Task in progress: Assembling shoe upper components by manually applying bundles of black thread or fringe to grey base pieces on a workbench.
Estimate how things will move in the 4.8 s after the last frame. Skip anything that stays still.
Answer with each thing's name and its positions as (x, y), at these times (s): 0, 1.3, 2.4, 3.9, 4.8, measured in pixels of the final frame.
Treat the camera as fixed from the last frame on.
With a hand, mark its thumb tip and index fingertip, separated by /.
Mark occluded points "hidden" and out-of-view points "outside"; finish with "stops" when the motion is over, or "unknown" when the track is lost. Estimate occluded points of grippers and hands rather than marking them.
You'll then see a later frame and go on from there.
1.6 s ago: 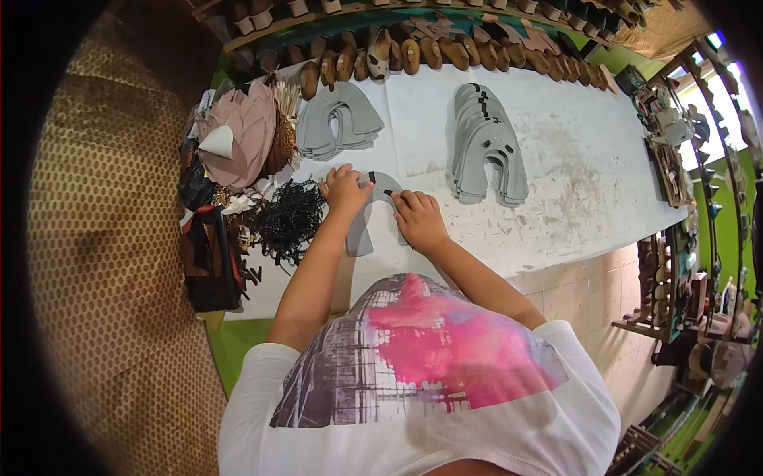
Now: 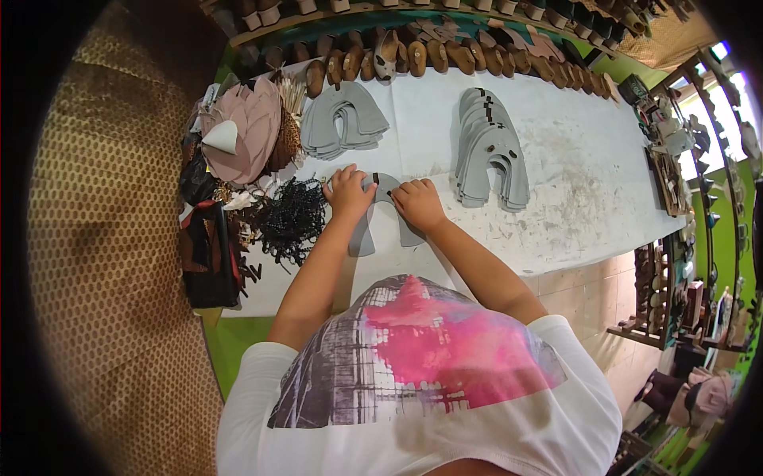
right hand: (396, 199)/(396, 196) (399, 216)/(399, 198) (327, 229)/(319, 218) (406, 221)/(406, 214) (384, 192)/(388, 176)

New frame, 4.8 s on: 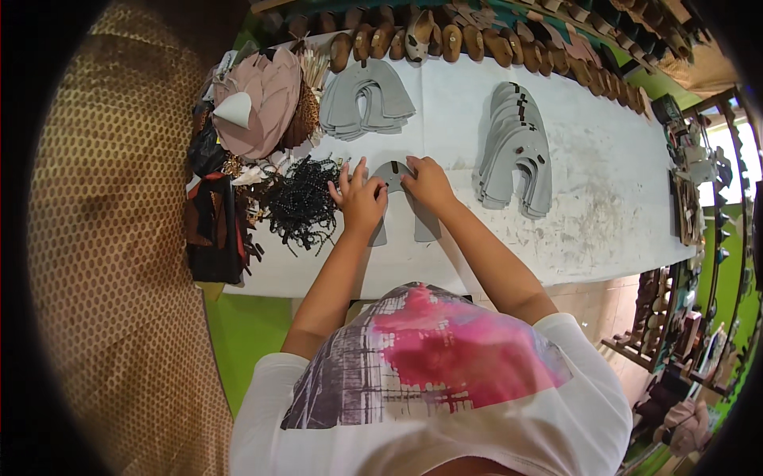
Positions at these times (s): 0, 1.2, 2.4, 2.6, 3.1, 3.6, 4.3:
left hand: (384, 191)/(381, 188) (394, 214)/(386, 188) unknown
right hand: (403, 179)/(409, 162) (389, 178)/(393, 178) (384, 164)/(409, 176) (386, 185)/(407, 183) (416, 177)/(416, 167) (422, 201)/(421, 182) (422, 201)/(420, 182)

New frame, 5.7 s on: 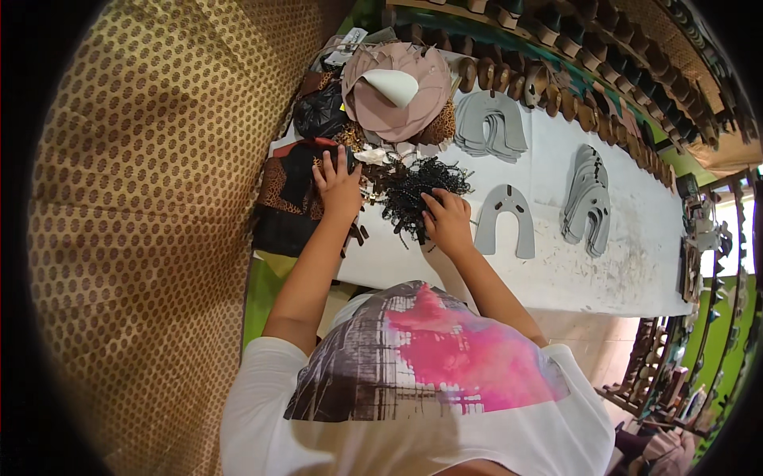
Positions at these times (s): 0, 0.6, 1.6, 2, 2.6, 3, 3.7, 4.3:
grey U-shaped shoe upper: (507, 201) (507, 201) (507, 201) (507, 201) (507, 201) (507, 204) (504, 201) (577, 207)
small dark strip: (520, 208) (520, 208) (520, 208) (520, 208) (520, 208) (520, 208) (515, 209) (580, 217)
small dark strip: (498, 205) (498, 205) (498, 205) (498, 205) (498, 205) (498, 205) (492, 206) (567, 208)
left hand: (354, 182)/(356, 167) (355, 175)/(355, 177) (370, 193)/(367, 188) (376, 194)/(372, 183) (445, 215)/(442, 211) (427, 194)/(423, 192) (472, 209)/(467, 205) (552, 205)/(541, 208)
right hand: (427, 214)/(426, 195) (445, 218)/(446, 203) (385, 191)/(386, 188) (393, 197)/(392, 194) (472, 233)/(474, 229) (519, 230)/(528, 219) (516, 220)/(517, 219) (581, 228)/(576, 227)

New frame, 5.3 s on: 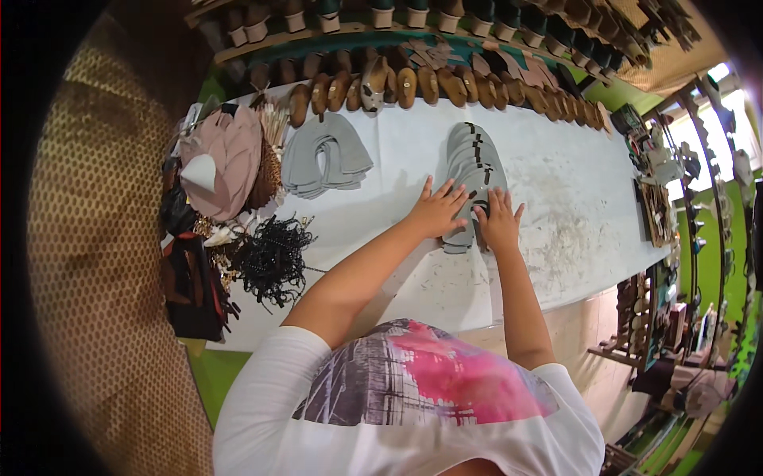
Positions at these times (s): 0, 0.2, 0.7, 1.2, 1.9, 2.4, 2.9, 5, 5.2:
grey U-shaped shoe upper: (324, 127) (324, 127) (325, 127) (325, 127) (357, 240) (360, 240) stops
small dark strip: hidden hidden hidden hidden hidden hidden hidden (325, 263) (345, 264)
left hand: (464, 220)/(464, 190) (396, 198)/(392, 184) (302, 182)/(303, 178) (305, 175)/(303, 168) (337, 288)/(336, 281) (362, 262)/(350, 234) (363, 261)/(358, 232) (307, 267)/(310, 259) (337, 262)/(340, 260)
right hand: (478, 209)/(492, 190) (445, 190)/(453, 175) (369, 168)/(363, 164) (372, 164)/(362, 154) (397, 284)/(393, 275) (361, 256)/(363, 233) (365, 261)/(369, 232) (328, 262)/(331, 260) (347, 267)/(351, 264)

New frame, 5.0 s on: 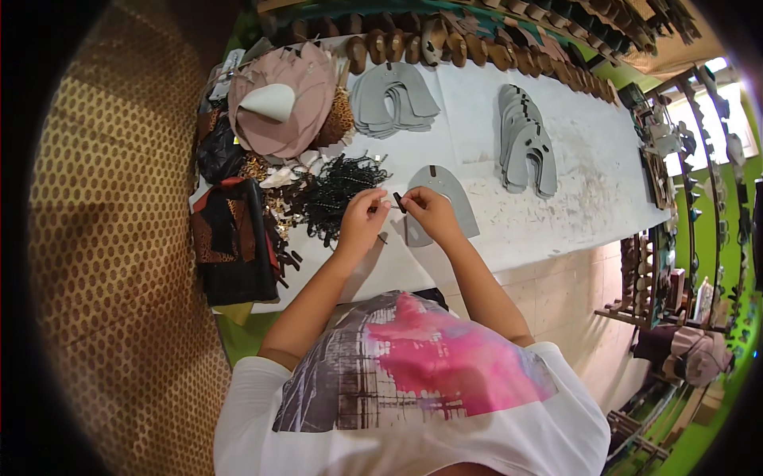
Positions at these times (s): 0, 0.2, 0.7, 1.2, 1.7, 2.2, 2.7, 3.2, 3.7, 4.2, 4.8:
small dark strip: (399, 202) (427, 200) (451, 195) (446, 188) stops
left hand: (386, 204)/(386, 197) (416, 199)/(416, 199) (428, 206)/(426, 202) (421, 194)/(415, 169) (426, 191)/(422, 177) (429, 193)/(420, 185) (439, 200)/(427, 191) (433, 191)/(431, 185) (428, 187)/(425, 186) (435, 178)/(422, 181) (420, 182)/(408, 170)
right hand: (404, 200)/(405, 199) (429, 202)/(430, 201) (448, 200)/(447, 200) (445, 191)/(447, 190) (448, 197)/(446, 195) (444, 201)/(447, 199) (450, 207)/(448, 199) (455, 210)/(451, 200) (454, 207)/(450, 195) stops

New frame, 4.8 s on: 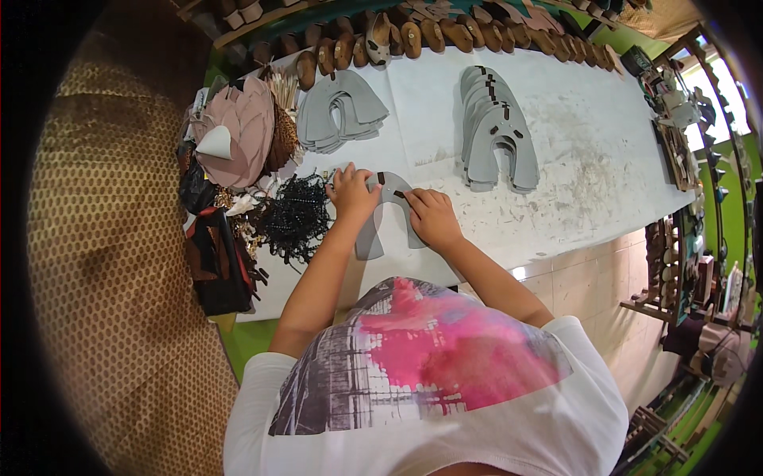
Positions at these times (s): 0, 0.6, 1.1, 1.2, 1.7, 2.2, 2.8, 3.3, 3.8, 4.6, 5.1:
small dark strip: hidden hidden hidden hidden hidden hidden hidden (267, 239) (323, 238) (377, 199) (372, 199)
left hand: (379, 188)/(368, 177) (392, 219)/(389, 196) (405, 220)/(399, 195) (405, 220)/(399, 195) (392, 223)/(378, 195) (388, 225)/(373, 200) (279, 250)/(277, 246) (265, 250)/(265, 244) (316, 234)/(317, 232) (373, 202)/(367, 201) (371, 208)/(373, 199)
right hand: (414, 212)/(405, 196) (413, 212)/(403, 195) (415, 209)/(408, 192) (415, 210)/(407, 193) (415, 212)/(405, 195) (414, 207)/(405, 194) (285, 230)/(277, 222) (272, 227)/(272, 222) (324, 240)/(329, 235) (406, 215)/(405, 211) (391, 185)/(395, 169)

